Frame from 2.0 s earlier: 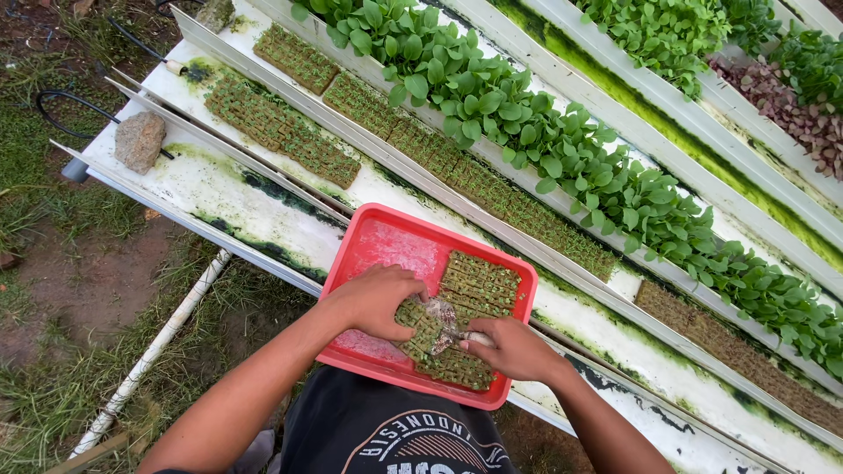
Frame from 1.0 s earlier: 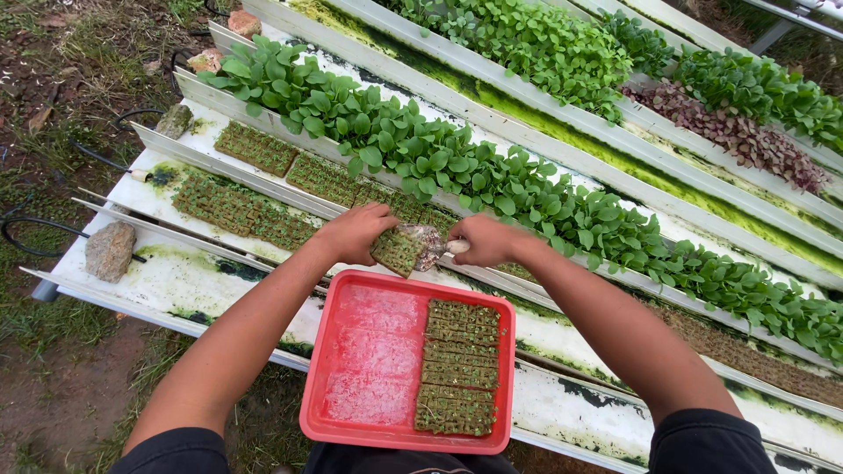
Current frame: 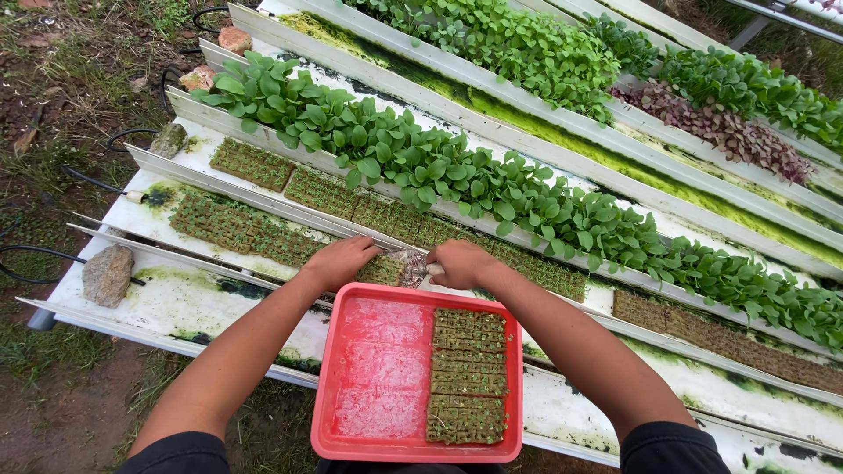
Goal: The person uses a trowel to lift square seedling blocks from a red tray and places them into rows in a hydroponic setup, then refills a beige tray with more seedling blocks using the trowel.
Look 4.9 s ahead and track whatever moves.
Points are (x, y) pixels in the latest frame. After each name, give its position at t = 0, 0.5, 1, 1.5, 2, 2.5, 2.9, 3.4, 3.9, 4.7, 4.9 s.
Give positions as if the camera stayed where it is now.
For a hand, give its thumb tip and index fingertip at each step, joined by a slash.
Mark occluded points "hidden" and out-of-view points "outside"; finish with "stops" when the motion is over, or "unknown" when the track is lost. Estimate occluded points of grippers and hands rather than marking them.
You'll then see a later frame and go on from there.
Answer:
red plastic tray: (419, 373) (419, 373) (419, 373) (419, 373) (420, 377) (424, 376) (472, 396) (537, 414) (636, 429) (714, 423) (724, 429)
trowel with wooden handle: (423, 269) (431, 271) (478, 261) (522, 288) (508, 348) (506, 346) (551, 375) (605, 394) (678, 424) outside outside
seedling block: (377, 270) (371, 268) (368, 266) (359, 266) (359, 266) (359, 266) (359, 266) (359, 266) (359, 266) hidden hidden
seedling block: (469, 330) (469, 330) (469, 330) (469, 330) (466, 329) (464, 329) (511, 353) (575, 369) (678, 400) (761, 450) (771, 466)
seedling block: (468, 373) (468, 373) (468, 373) (468, 373) (468, 371) (473, 373) (516, 395) (579, 411) (675, 438) (730, 465) (736, 472)
seedling block: (466, 419) (466, 419) (466, 419) (466, 419) (465, 418) (471, 417) (514, 440) (578, 456) outside outside outside
left hand: (358, 272)/(373, 259) (356, 283)/(366, 254) (354, 279)/(368, 251) (400, 319)/(411, 301) (438, 327)/(417, 302) (447, 321)/(427, 302) (475, 368)/(477, 330) (445, 385)/(440, 385) (545, 383)/(534, 354) (623, 335)/(641, 316) (646, 340)/(675, 326)
right hand: (430, 281)/(426, 270) (443, 282)/(441, 271) (505, 272)/(511, 268) (559, 317)/(553, 298) (501, 382)/(515, 369) (506, 383)/(512, 369) (549, 410)/(556, 398) (600, 428)/(602, 419) (663, 456)/(668, 446) outside outside

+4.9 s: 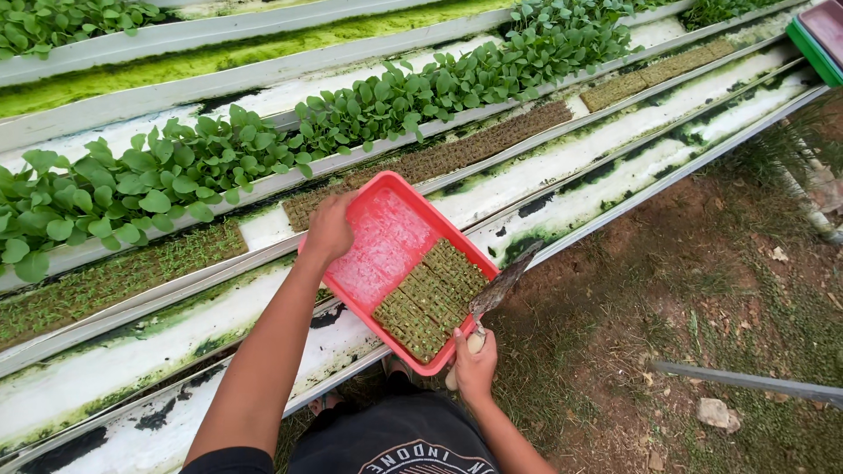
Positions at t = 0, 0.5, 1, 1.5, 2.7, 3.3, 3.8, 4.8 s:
trowel with wooden handle: (485, 303) (510, 312) (504, 241) (483, 241) (471, 260) (480, 253) (430, 185) (377, 200)
left hand: (340, 227)/(358, 191) (419, 258)/(425, 237) (447, 261)/(431, 256) (450, 256)/(442, 266) (447, 256)/(449, 259) (456, 245)/(446, 257) (460, 264)/(448, 251) (371, 179)/(362, 167)
right hand: (457, 330)/(467, 339) (503, 341)/(502, 346) (506, 268)/(506, 270) (491, 269)/(494, 264) (492, 283)/(497, 277) (493, 283)/(496, 273) (446, 161)/(446, 164) (437, 252)/(440, 235)

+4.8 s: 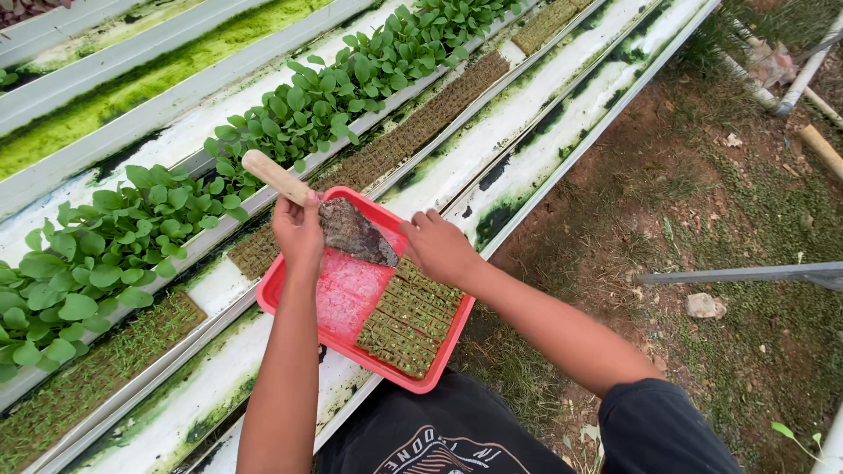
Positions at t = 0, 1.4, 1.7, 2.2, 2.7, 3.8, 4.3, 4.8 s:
trowel with wooden handle: (327, 213) (361, 231) (363, 235) (366, 230) (368, 227) (369, 245) (354, 237) (229, 346)
seedling block: (431, 283) (433, 283) (433, 285) (436, 279) (434, 280) (415, 263) (389, 244) (258, 337)
left hand: (313, 193)/(299, 183) (340, 218)/(324, 206) (338, 219)/(320, 207) (340, 213)/(320, 198) (343, 210)/(324, 194) (344, 223)/(330, 213) (325, 226)/(306, 218) (182, 368)/(158, 369)
right hand: (406, 250)/(403, 230) (397, 279)/(412, 251) (417, 289)/(412, 256) (421, 279)/(411, 257) (422, 284)/(410, 263) (393, 264)/(373, 249) (397, 272)/(400, 219) (306, 340)/(269, 294)

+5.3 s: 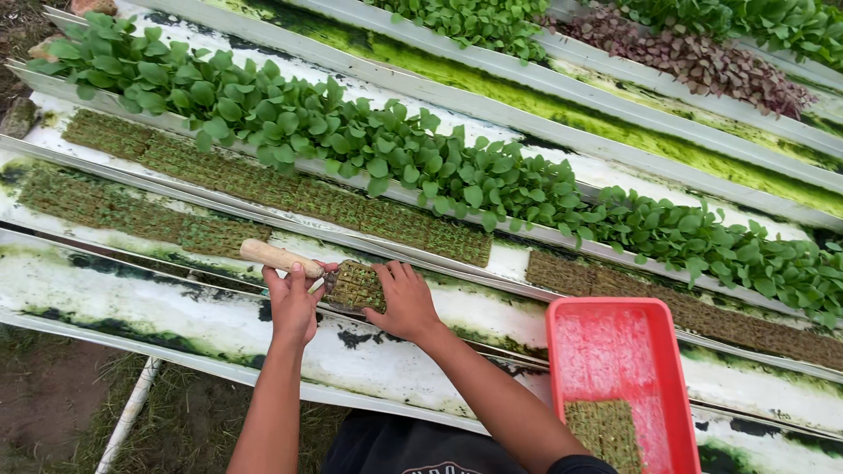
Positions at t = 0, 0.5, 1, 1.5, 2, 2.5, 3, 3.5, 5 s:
trowel with wooden handle: (327, 274) (301, 260) (296, 261) (298, 259) (237, 245) (212, 219) (461, 264) (591, 332) (588, 375)
seedling block: (360, 287) (333, 272) (325, 275) (335, 275) (333, 277) (344, 272) (330, 280) stops
seedling block: (614, 437) (614, 437) (614, 437) (614, 437) (614, 437) (614, 437) (614, 437) (603, 452) (604, 448)
left hand: (297, 266)/(281, 256) (274, 246)/(257, 237) (281, 247)/(254, 245) (278, 246)/(252, 243) (218, 234)/(171, 223) (200, 217)/(145, 200) (439, 251)/(414, 214) (581, 319)/(568, 284) (595, 349)/(587, 301)
right hand: (368, 307)/(374, 268) (332, 294)/(339, 255) (307, 291)/(302, 247) (313, 282)/(311, 260) (316, 286)/(315, 260) (332, 286)/(342, 249) (612, 373)/(629, 364) (585, 410)/(611, 397) (593, 418)/(606, 407)

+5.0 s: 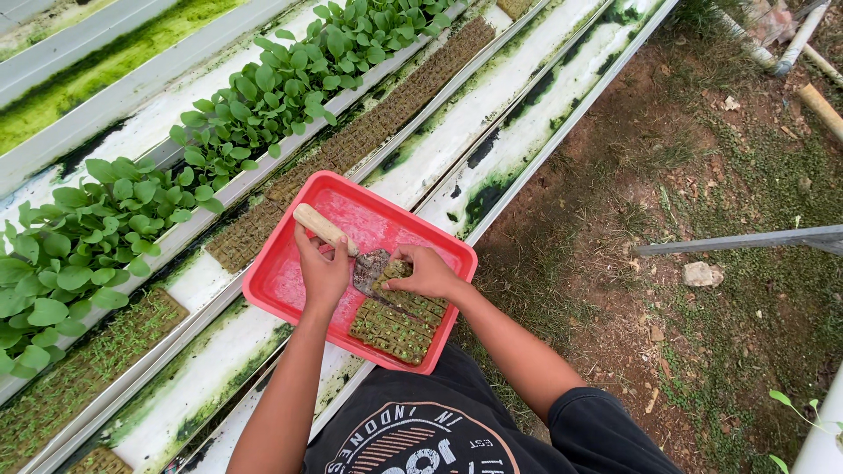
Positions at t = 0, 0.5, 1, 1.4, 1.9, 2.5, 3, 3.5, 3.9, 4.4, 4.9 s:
trowel with wooden handle: (360, 258) (357, 254) (252, 294) (108, 459) outside outside outside outside (123, 423) (251, 304) (281, 282)
seedling block: (411, 294) (399, 274) (303, 295) (154, 418) (141, 437) (165, 414) (171, 411) (148, 424) (134, 445) (116, 470) (116, 470)
left hand: (341, 239)/(294, 217) (335, 231)/(290, 214) (204, 295)/(137, 305) outside outside outside outside outside (87, 445)/outside (228, 297)/(127, 299) (258, 269)/(175, 245)
right hand: (385, 287)/(388, 265) (398, 303)/(406, 250) (331, 318)/(310, 265) (194, 422)/(146, 396) (192, 423)/(144, 403) (203, 412)/(158, 391) (201, 419)/(165, 394) (191, 407)/(159, 383) (365, 287)/(366, 268) (371, 342)/(372, 303) (374, 342)/(369, 320)

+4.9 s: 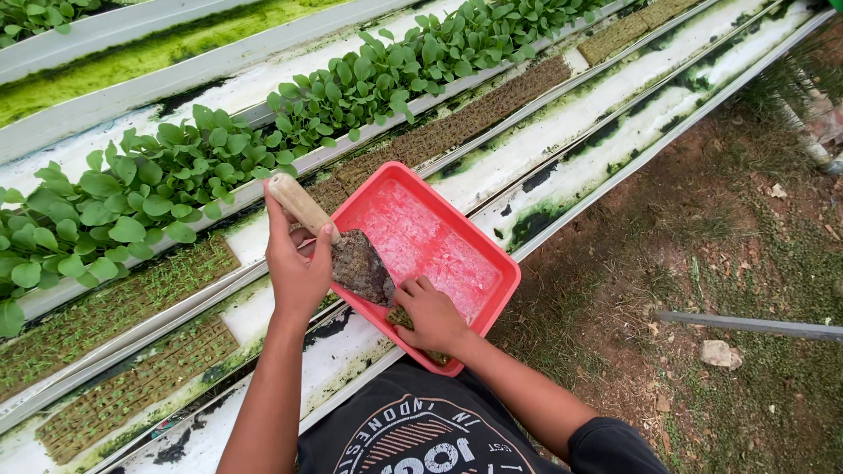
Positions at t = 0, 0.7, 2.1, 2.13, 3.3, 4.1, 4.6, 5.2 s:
red plastic tray: (415, 266) (415, 266) (415, 266) (415, 266) (415, 266) (415, 266) (440, 267) (500, 235)
trowel with wooden handle: (340, 245) (378, 263) (176, 353) (174, 355) (141, 364) (101, 411) (212, 332) (312, 277)
seedling block: (419, 334) (424, 332) (226, 341) (223, 341) (260, 311) (257, 324) (247, 320) (247, 320)
left hand: (322, 228)/(259, 187) (371, 246)/(327, 213) (133, 371)/(35, 416) (135, 371)/(38, 417) (127, 379)/(19, 431) (73, 432)/outside (184, 353)/(142, 370) (293, 288)/(267, 296)
right hand: (399, 329)/(398, 307) (406, 333)/(408, 306) (281, 343)/(244, 308) (277, 340)/(242, 308) (300, 317)/(274, 292) (292, 325)/(262, 294) (485, 270)/(531, 256) (569, 256)/(573, 254)

